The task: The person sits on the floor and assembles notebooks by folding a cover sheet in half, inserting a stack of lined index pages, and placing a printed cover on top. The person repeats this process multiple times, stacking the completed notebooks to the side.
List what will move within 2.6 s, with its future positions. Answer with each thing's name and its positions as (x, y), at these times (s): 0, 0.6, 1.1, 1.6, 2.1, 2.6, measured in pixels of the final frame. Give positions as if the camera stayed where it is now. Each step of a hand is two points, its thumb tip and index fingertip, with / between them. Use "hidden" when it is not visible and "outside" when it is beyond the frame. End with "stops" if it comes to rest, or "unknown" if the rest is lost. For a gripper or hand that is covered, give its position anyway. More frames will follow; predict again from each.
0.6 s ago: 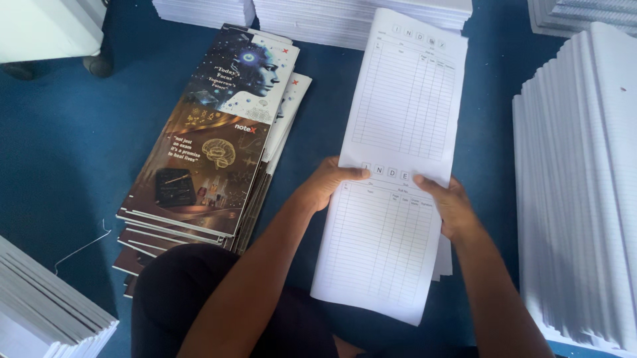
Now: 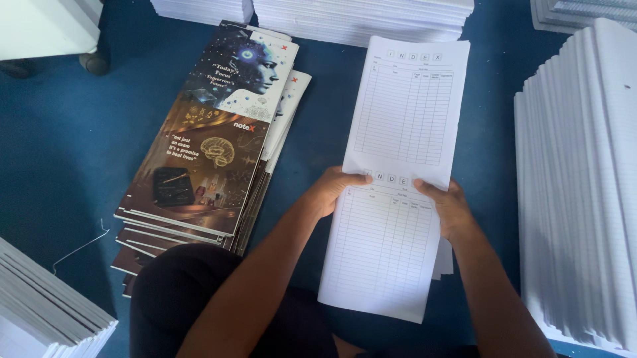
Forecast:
bunch of white lined index pages: (395, 178) (403, 183) (394, 192) (394, 188) stops
left hand: (372, 179)/(370, 176) (371, 193)/(372, 188) (367, 198)/(366, 194) (367, 189)/(367, 187) (368, 195)/(365, 192) (369, 198)/(366, 191)
right hand: (415, 181)/(421, 176) (426, 180)/(428, 175) (413, 195)/(417, 194) (408, 199)/(408, 205) (412, 197)/(413, 193) (413, 196)/(418, 190)

